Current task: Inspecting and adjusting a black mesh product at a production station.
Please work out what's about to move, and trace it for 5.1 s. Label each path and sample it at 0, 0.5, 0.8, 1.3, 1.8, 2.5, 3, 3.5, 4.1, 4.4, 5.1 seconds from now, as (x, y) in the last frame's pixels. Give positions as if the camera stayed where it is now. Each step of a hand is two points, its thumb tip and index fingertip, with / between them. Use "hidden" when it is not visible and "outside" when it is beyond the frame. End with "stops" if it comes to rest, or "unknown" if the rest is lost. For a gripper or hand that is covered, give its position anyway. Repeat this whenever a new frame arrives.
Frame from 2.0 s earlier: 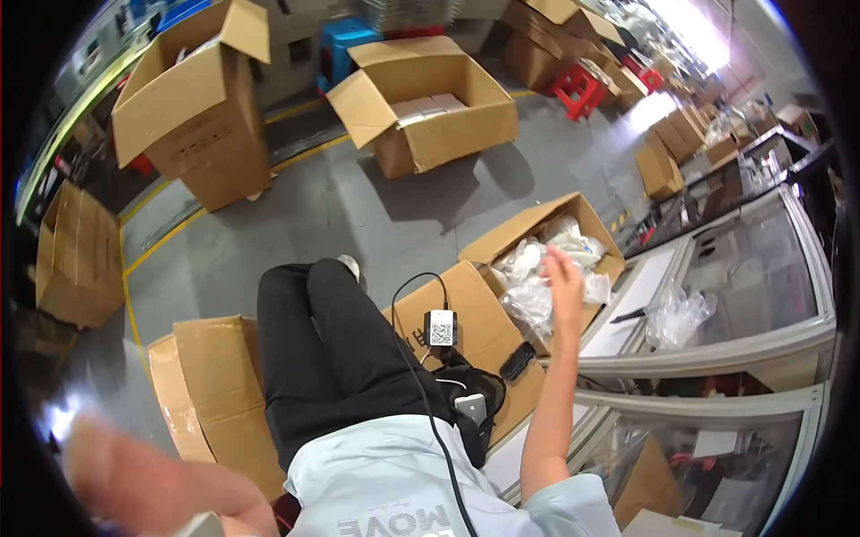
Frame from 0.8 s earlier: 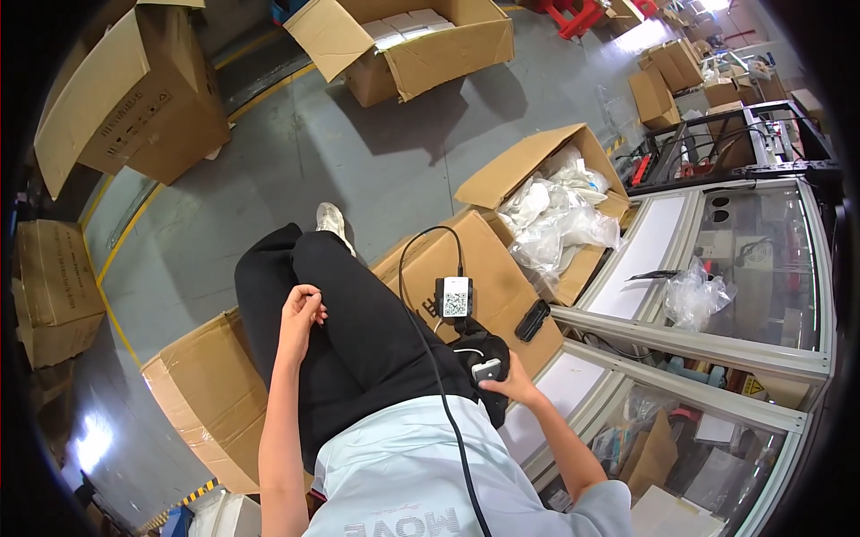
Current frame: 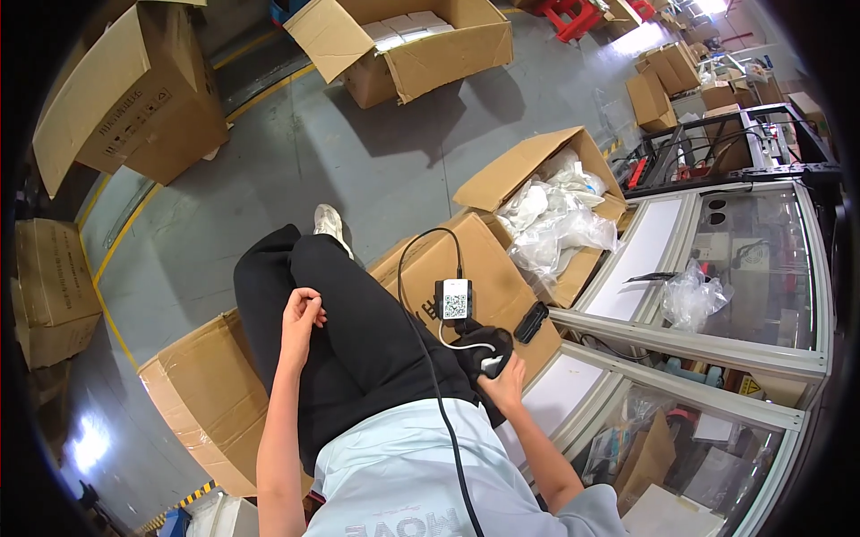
black mesh waist pouch: (484, 360) (490, 359) (498, 365) (498, 365) (498, 365) (497, 355) (508, 324) (510, 322) (507, 315) (507, 322) (487, 363)
small black device with QR label: (454, 298) (454, 298) (454, 298) (455, 289) (545, 282) (536, 302) (543, 303) (545, 296) (543, 299) (541, 306) (503, 336)
gray power bank: (492, 365) (500, 350) (502, 350) (505, 351) (508, 352) (499, 347) hidden hidden hidden hidden hidden
left hand: (318, 298)/(319, 297) (327, 307)/(328, 302) (361, 318)/(369, 318) (406, 352)/(415, 346) (428, 349)/(437, 347) (483, 353)/(473, 354) (492, 340)/(489, 335) (488, 334)/(484, 329) (486, 306)/(489, 310) (499, 320)/(498, 324) (483, 353)/(480, 353)
right hand: (483, 376)/(510, 348) (486, 365)/(522, 332) (483, 324)/(524, 290) (438, 296)/(471, 260) (530, 284)/(567, 249) (531, 310)/(551, 274) (543, 300)/(559, 267) (539, 298)/(554, 268) (541, 296)/(549, 269) (538, 306)/(550, 274) (493, 351)/(504, 314)

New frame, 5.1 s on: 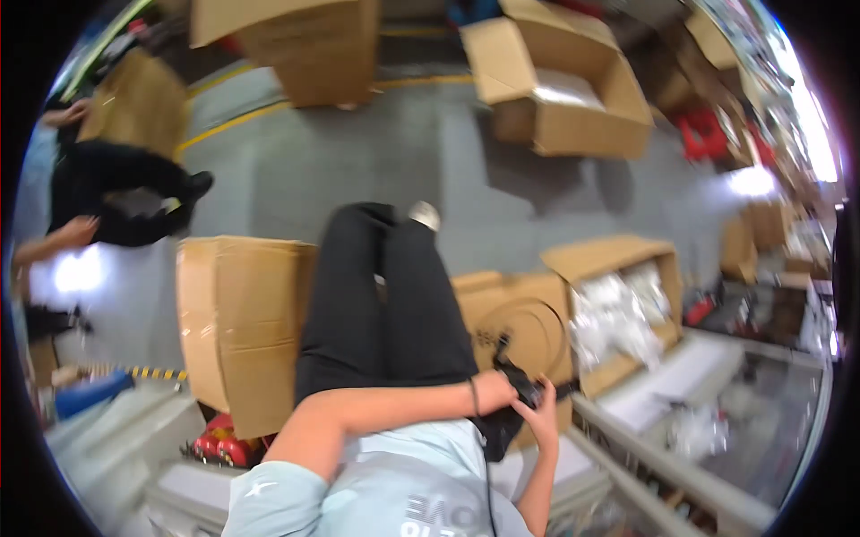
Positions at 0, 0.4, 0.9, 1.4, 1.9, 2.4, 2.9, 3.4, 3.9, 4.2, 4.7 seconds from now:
black mesh waist pouch: (505, 409) (501, 414) (506, 416) (518, 396) hidden hidden hidden hidden hidden hidden (503, 394)
small black device with QR label: (529, 395) (517, 408) hidden hidden hidden hidden hidden hidden hidden hidden hidden
left hand: (504, 401)/(501, 399) (496, 407)/(501, 404) (499, 403)/(505, 401) (507, 401)/(510, 401) (512, 389)/(517, 384) (522, 348)/(526, 349) (517, 341)/(522, 340) (518, 345)/(523, 343) (475, 379)/(485, 369) (256, 262)/(273, 246) (439, 352)/(445, 352)
right hand: (514, 403)/(539, 377) (497, 417)/(516, 392) (520, 417)/(531, 400) (507, 412)/(521, 400) (530, 313)/(531, 304) (510, 332)/(512, 325) (507, 349)/(509, 345) (510, 372)/(511, 370) (516, 380)/(517, 380) (505, 395)/(506, 396) (494, 410)/(519, 397)

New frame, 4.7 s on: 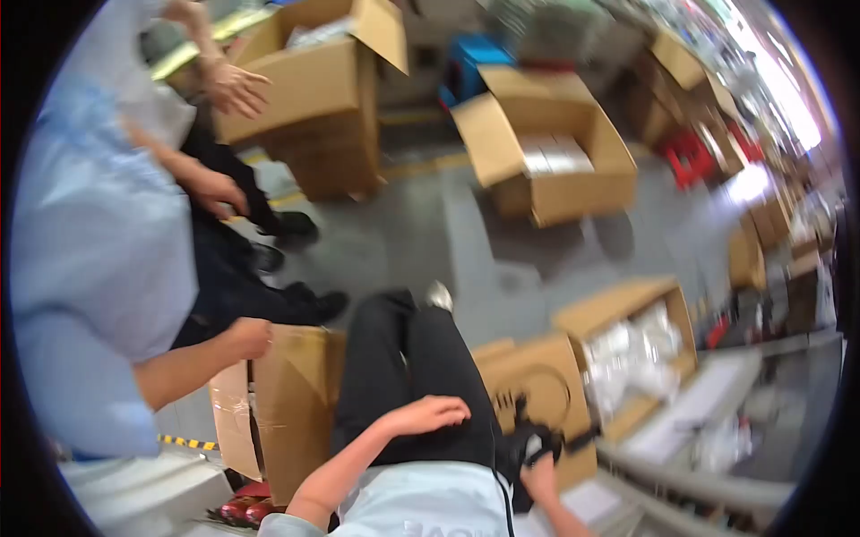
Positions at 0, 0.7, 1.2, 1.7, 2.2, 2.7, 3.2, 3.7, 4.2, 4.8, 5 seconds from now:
black mesh waist pouch: (528, 450) (527, 457) (534, 459) (530, 470) (532, 463) (536, 463) (532, 428) (543, 396) (582, 388) (501, 372) (512, 381)
small black device with QR label: hidden (528, 451) (526, 453) (524, 455) (523, 453) (522, 451) (507, 416) (506, 399) (543, 387) hidden hidden
left hand: (462, 418)/(467, 417) (520, 447)/(528, 427) (533, 431)/(545, 422) (537, 431)/(544, 429) (535, 429)/(542, 424) (534, 427)/(542, 423) (504, 381)/(507, 378) (491, 355)/(493, 352) (516, 353)/(521, 353) (494, 371)/(500, 376) (492, 378)/(497, 384)
right hand: (521, 466)/(545, 451) (517, 471)/(543, 467) (513, 481)/(544, 464) (506, 505)/(532, 495) (523, 498)/(538, 491) (529, 508)/(533, 500) (552, 488)/(559, 476) (602, 436)/(610, 427) (665, 407)/(676, 404) (568, 375)/(568, 364) (546, 383)/(552, 367)

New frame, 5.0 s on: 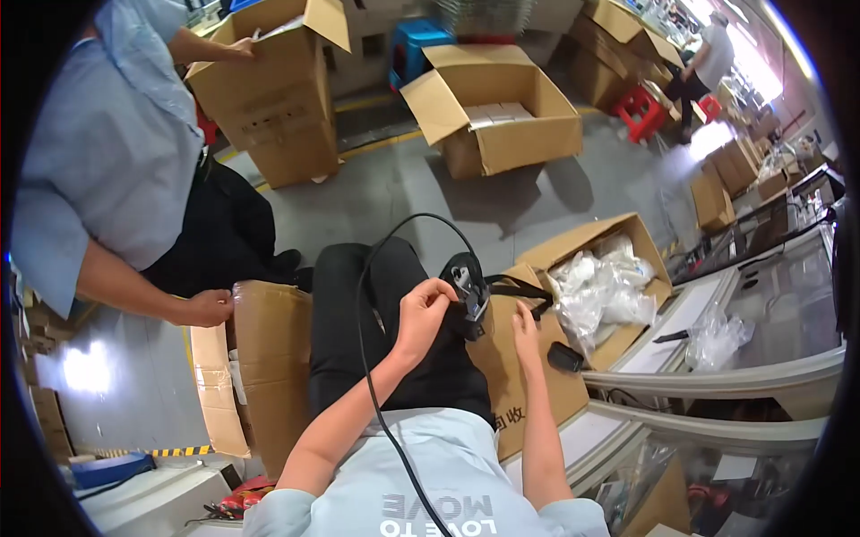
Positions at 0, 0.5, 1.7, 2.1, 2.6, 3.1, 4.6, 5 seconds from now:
black mesh waist pouch: (465, 295) (458, 308) (534, 297) (528, 244) (362, 291) (394, 340) (383, 329) (375, 329)
small black device with QR label: hidden hidden (492, 315) (492, 268) (327, 322) (368, 353) (369, 339) (370, 334)
gray power bank: hidden hidden hidden (561, 262) (439, 312) (395, 328) (394, 321) (386, 313)
left hand: (445, 295)/(451, 299) (438, 315)/(440, 320) (436, 288)/(440, 284) (366, 207)/(351, 179) (284, 293)/(280, 272) (328, 329)/(329, 320) (450, 331)/(446, 322) (425, 314)/(421, 310)
right hand: (513, 316)/(517, 301) (485, 313)/(467, 282) (638, 271)/(639, 246) (738, 238)/(738, 206) (468, 267)/(465, 269) (454, 301)/(454, 311) (457, 326)/(463, 325) (442, 326)/(445, 316)

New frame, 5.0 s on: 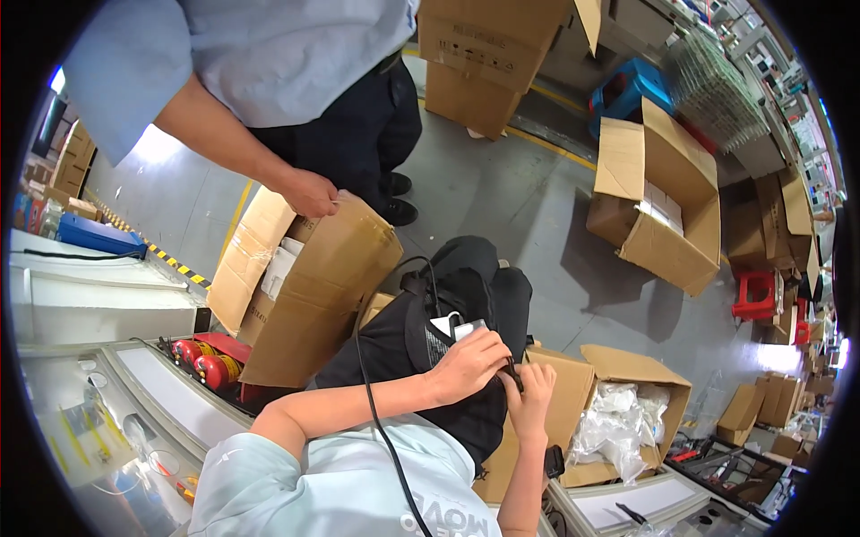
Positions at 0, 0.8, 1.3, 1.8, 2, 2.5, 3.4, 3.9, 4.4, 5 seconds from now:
black mesh waist pouch: (450, 336) (477, 348) (466, 345) (462, 348) (467, 338) (475, 325) (475, 339) (471, 343) (461, 333) (457, 321)
small black device with QR label: (442, 336) (459, 339) (456, 340) (453, 341) (458, 344) (460, 323) hidden hidden hidden (433, 322)
gray power bank: (470, 330) hidden hidden hidden hidden hidden hidden hidden hidden (468, 311)
left hand: (504, 362)/(504, 357) (421, 146)/(412, 125) (456, 314)/(458, 310) (448, 333)/(451, 321) (450, 332)/(451, 321) (435, 317)/(437, 305) (443, 320)/(439, 306) (430, 338)/(422, 314) (418, 331)/(420, 323) (417, 314)/(415, 307)
right hand: (505, 376)/(514, 372) (525, 386)/(531, 381) (497, 374)/(509, 362) (482, 360)/(489, 358) (494, 367)/(499, 366) (497, 368)/(506, 367) (489, 374)/(498, 373) (482, 369)/(491, 368) (461, 359)/(470, 358) (490, 327)/(498, 314)

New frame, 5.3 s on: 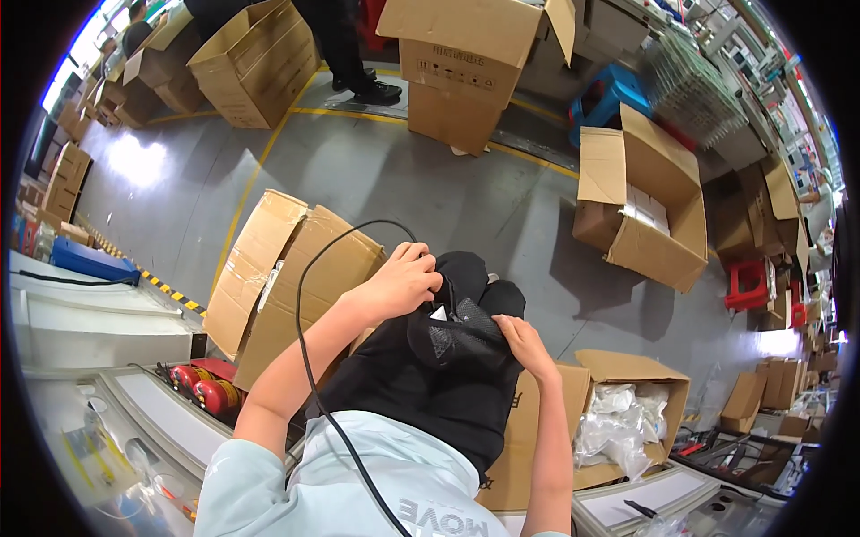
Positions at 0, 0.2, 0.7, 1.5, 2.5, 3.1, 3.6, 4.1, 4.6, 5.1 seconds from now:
black mesh waist pouch: (457, 334) (454, 330) (453, 331) (449, 328) (458, 355) (445, 356) (454, 358) (473, 347) (496, 351) (496, 335)
small black device with QR label: (439, 326) (437, 324) (444, 327) hidden (453, 347) (455, 346) (462, 345) hidden hidden hidden
left hand: (431, 297)/(433, 287) (418, 286)/(417, 276) (420, 301)/(424, 303) (424, 284)/(426, 285) (430, 328)/(465, 309) (443, 338)/(474, 309) (477, 310)/(489, 310) (470, 303)/(485, 308) (497, 319)/(495, 301) (482, 377)/(485, 346)
right hand: (499, 323)/(496, 321) (507, 332)/(505, 323) (475, 291)/(470, 294) (460, 366)/(481, 332) (492, 366)/(486, 348) (481, 372)/(474, 355) (498, 343)/(494, 336) (530, 334)/(519, 325) (550, 335)/(538, 325) (536, 347)/(543, 339)

